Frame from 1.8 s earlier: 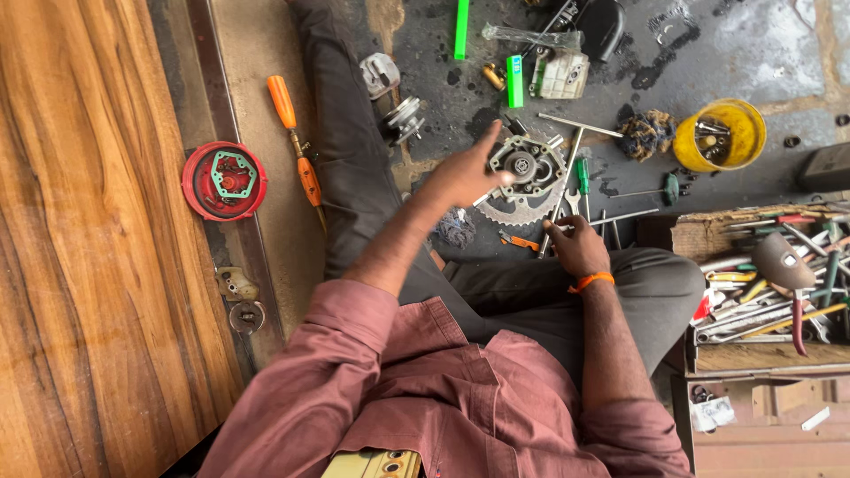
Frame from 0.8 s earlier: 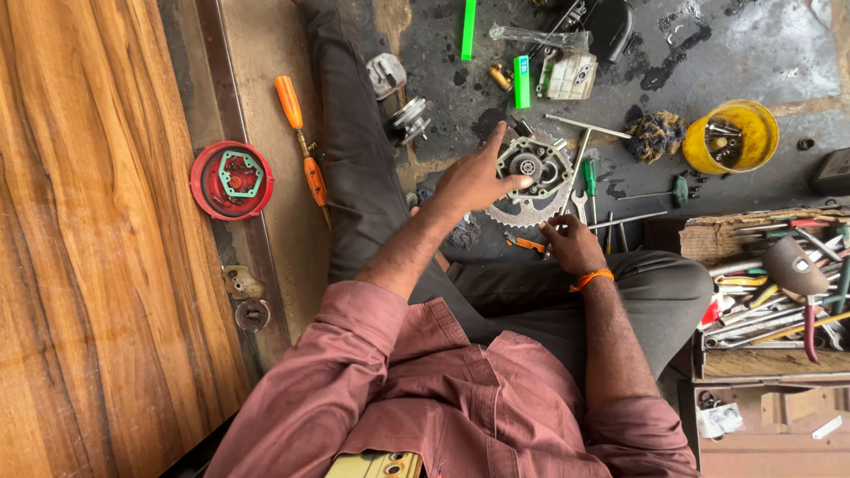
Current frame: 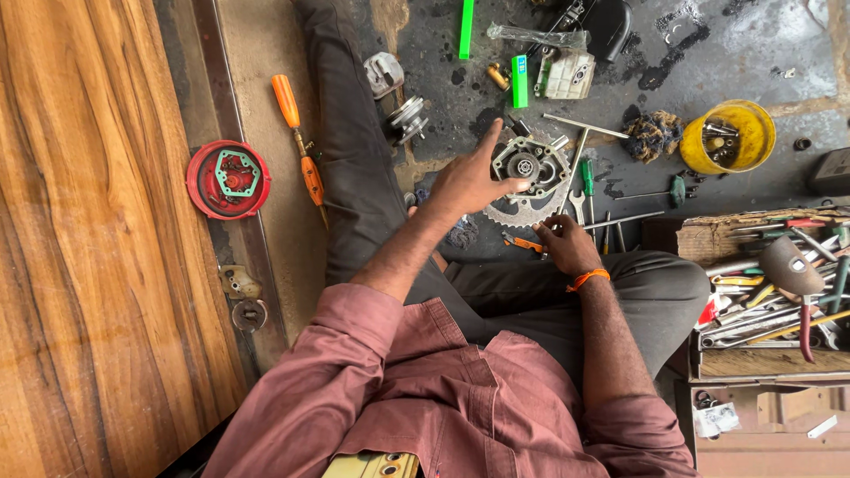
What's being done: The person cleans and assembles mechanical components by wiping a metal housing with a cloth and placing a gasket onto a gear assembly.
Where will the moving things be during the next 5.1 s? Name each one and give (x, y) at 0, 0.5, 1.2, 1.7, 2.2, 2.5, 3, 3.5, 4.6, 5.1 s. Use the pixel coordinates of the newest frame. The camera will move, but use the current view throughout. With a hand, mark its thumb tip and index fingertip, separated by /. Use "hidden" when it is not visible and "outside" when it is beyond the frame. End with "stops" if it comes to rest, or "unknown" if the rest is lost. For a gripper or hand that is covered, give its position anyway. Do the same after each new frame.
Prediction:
metal gear housing with shaft: (526, 170) (526, 167) (527, 171) (530, 171) (530, 171) (545, 165) (477, 215) (488, 225) (460, 220) (416, 231)
left hand: (523, 187)/(492, 122) (523, 178)/(498, 111) (532, 181)/(511, 107) (367, 224)/(310, 211) (553, 212)/(541, 118) (534, 199)/(537, 133) (437, 175)/(490, 172) (452, 194)/(488, 197) (438, 207)/(467, 197) (383, 212)/(406, 199)
right hand: (535, 226)/(546, 226) (535, 227)/(547, 227) (533, 228)/(545, 229) (549, 234)/(577, 215) (627, 273)/(678, 261) (630, 269)/(674, 260) (628, 271)/(671, 261) (630, 270)/(671, 264) (442, 238)/(438, 220) (440, 234)/(438, 224)

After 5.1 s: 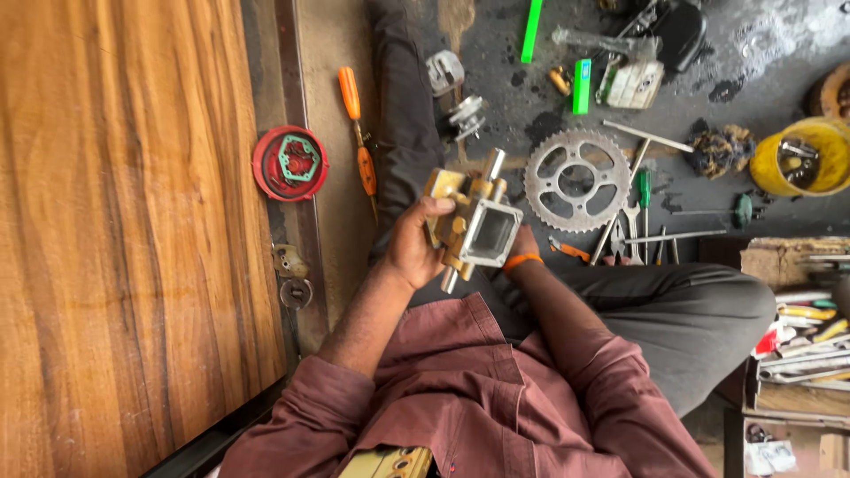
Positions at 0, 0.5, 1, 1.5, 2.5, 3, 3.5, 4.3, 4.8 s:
metal gear housing with shaft: (475, 222) (503, 217) (557, 223) (550, 220) (503, 213) (523, 213) (528, 223) (537, 253) (548, 247)
blue-grey cloth rag: hidden (628, 237) (577, 270) (589, 250) (542, 282) (631, 313) (568, 255) (569, 344) (549, 335)
left hand: (443, 202)/(465, 192) (480, 193)/(505, 188) (547, 208)/(573, 179) (540, 206)/(559, 178) (493, 195)/(525, 165) (488, 184)/(541, 185) (514, 204)/(550, 178) (530, 233)/(562, 218) (549, 246)/(565, 197)
right hand: (485, 234)/(484, 224) (611, 274)/(622, 240) (555, 305)/(573, 284) (573, 286)/(584, 261) (540, 309)/(533, 288) (623, 304)/(634, 275) (542, 273)/(556, 242) (539, 346)/(521, 293) (535, 306)/(551, 276)

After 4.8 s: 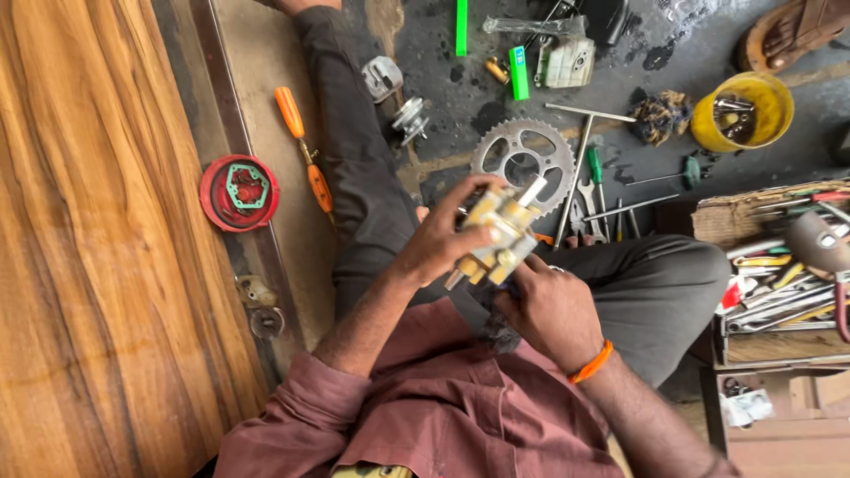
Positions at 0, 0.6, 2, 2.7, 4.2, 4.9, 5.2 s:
metal gear housing with shaft: (497, 235) (539, 145) (523, 149) (511, 142) stops
blue-grey cloth rag: (502, 325) (594, 235) (533, 218) (499, 278) (497, 232) (486, 234) (486, 234)
pale green gasket: (247, 186) (247, 186) (247, 186) (247, 186) (254, 177) (224, 137) (424, 145)
left hand: (494, 235)/(505, 183) (550, 171)/(538, 113) (541, 178)/(507, 107) (478, 214)/(492, 232) (282, 202)/(262, 186) (225, 171)/(229, 172) (416, 191)/(421, 186)
right hand: (497, 295)/(509, 263) (624, 222)/(595, 218) (552, 190)/(544, 189) (524, 235)/(511, 238) (506, 247)/(523, 219) (739, 259)/(718, 223) (515, 389)/(484, 367)

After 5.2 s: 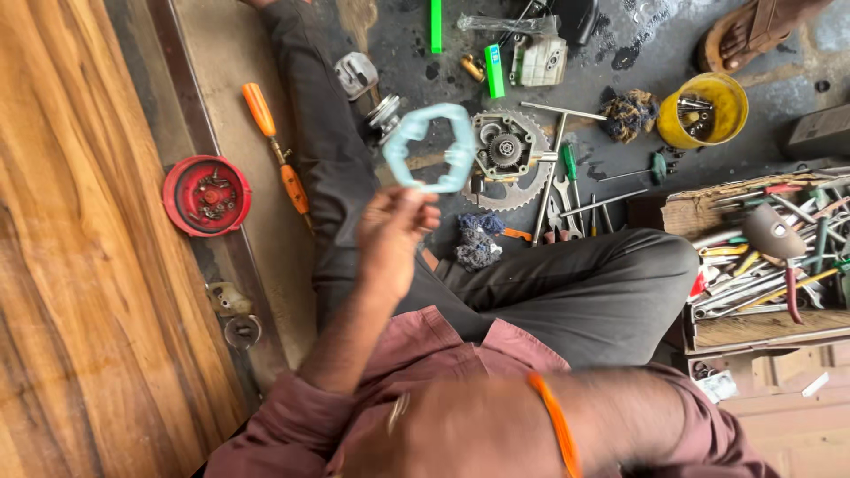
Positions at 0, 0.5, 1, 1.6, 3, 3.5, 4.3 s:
pale green gasket: (430, 149) (526, 175) (528, 148) stops
left hand: (412, 194)/(417, 189) (503, 213)/(510, 211) (499, 146)/(496, 149) (491, 140)/(484, 142) (499, 150)/(482, 128) (505, 159)/(497, 146) (519, 217)/(515, 182)
right hand: (533, 398)/(504, 376) (564, 185)/(563, 177) (541, 124)/(546, 119) (535, 119)/(539, 115) (558, 125)/(565, 116) (539, 133)/(540, 128) (546, 207)/(540, 173)

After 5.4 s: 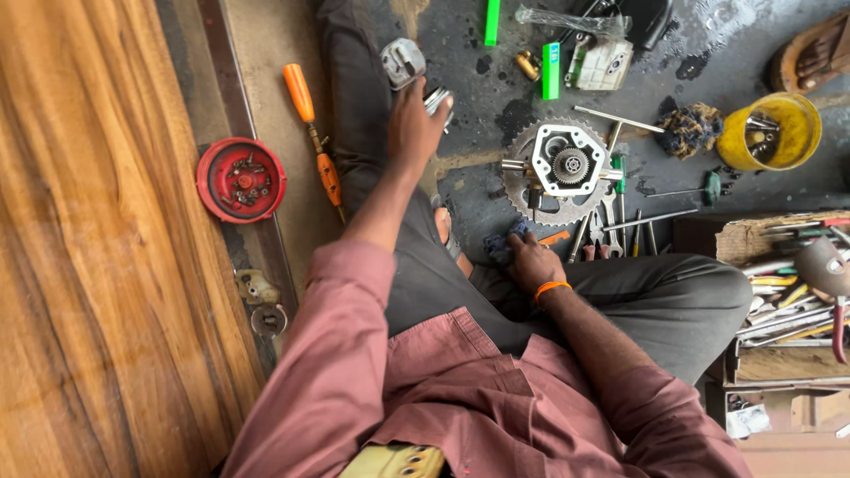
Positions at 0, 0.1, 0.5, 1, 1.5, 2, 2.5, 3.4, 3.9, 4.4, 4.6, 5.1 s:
blue-grey cloth rag: (505, 242) (504, 239) (548, 270) (503, 244) (514, 283) (541, 252) (519, 291) (615, 297) (528, 327) (564, 326) (507, 304) (530, 304)
grey metal gearbox cover: (437, 108) (438, 107) (414, 109) (464, 240) (499, 226) (519, 220) (510, 231) (516, 260) (499, 246) (491, 243) (507, 236) (518, 247)
left hand: (446, 95)/(423, 75) (448, 88)/(421, 67) (416, 105)/(404, 117) (449, 201)/(476, 177) (489, 196)/(495, 161) (525, 203)/(521, 166) (502, 197)/(503, 163) (518, 224)/(526, 197) (486, 209)/(492, 179) (475, 203)/(478, 173) (496, 209)/(498, 175) (506, 210)/(510, 175)
right hand: (511, 267)/(512, 236) (514, 262)/(515, 235) (558, 267)/(547, 249) (499, 278)/(514, 236) (538, 297)/(542, 266) (534, 291)/(553, 250) (523, 322)/(536, 279) (602, 300)/(592, 267) (534, 347)/(533, 327) (553, 343)/(545, 334) (516, 323)/(528, 290) (535, 329)/(541, 294)

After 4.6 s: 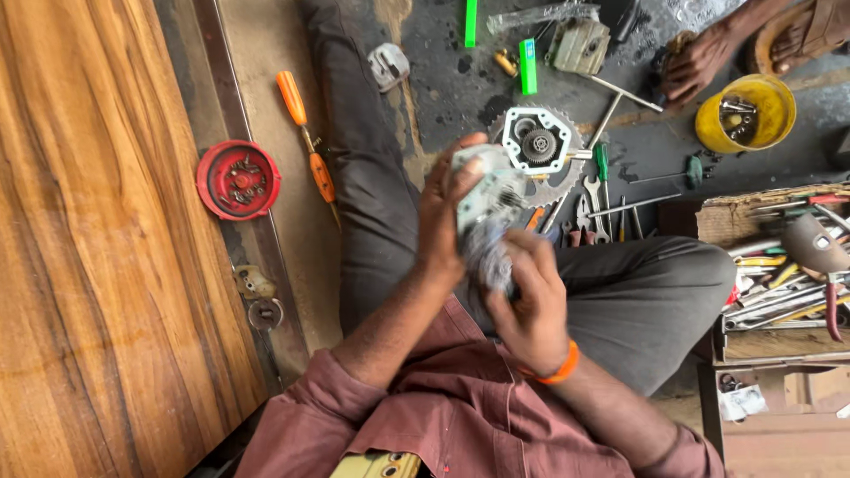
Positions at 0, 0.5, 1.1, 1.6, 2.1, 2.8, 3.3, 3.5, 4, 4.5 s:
blue-grey cloth rag: (489, 256) (512, 260) (530, 248) (568, 216) (619, 215) (680, 221) (600, 266) (594, 218) (619, 211) (581, 223)
grey metal gearbox cover: (487, 195) (495, 200) (492, 205) (533, 165) (536, 187) (527, 250) (525, 226) (540, 235) (560, 216) (542, 272)
left hand: (476, 170)/(479, 142) (483, 166)/(487, 138) (479, 173)/(483, 148) (548, 159)/(548, 129) (500, 132)/(541, 125) (516, 184)/(568, 213) (506, 165)/(559, 172) (538, 170)/(573, 178) (496, 170)/(552, 169) (525, 209)/(553, 221)
right hand: (498, 275)/(507, 243) (519, 285)/(522, 249) (545, 278)/(532, 235) (547, 238)/(568, 200) (665, 215)/(650, 190) (653, 238)/(641, 212) (604, 284)/(605, 245) (599, 258)/(609, 222) (604, 230)/(615, 195) (596, 255)/(585, 203)

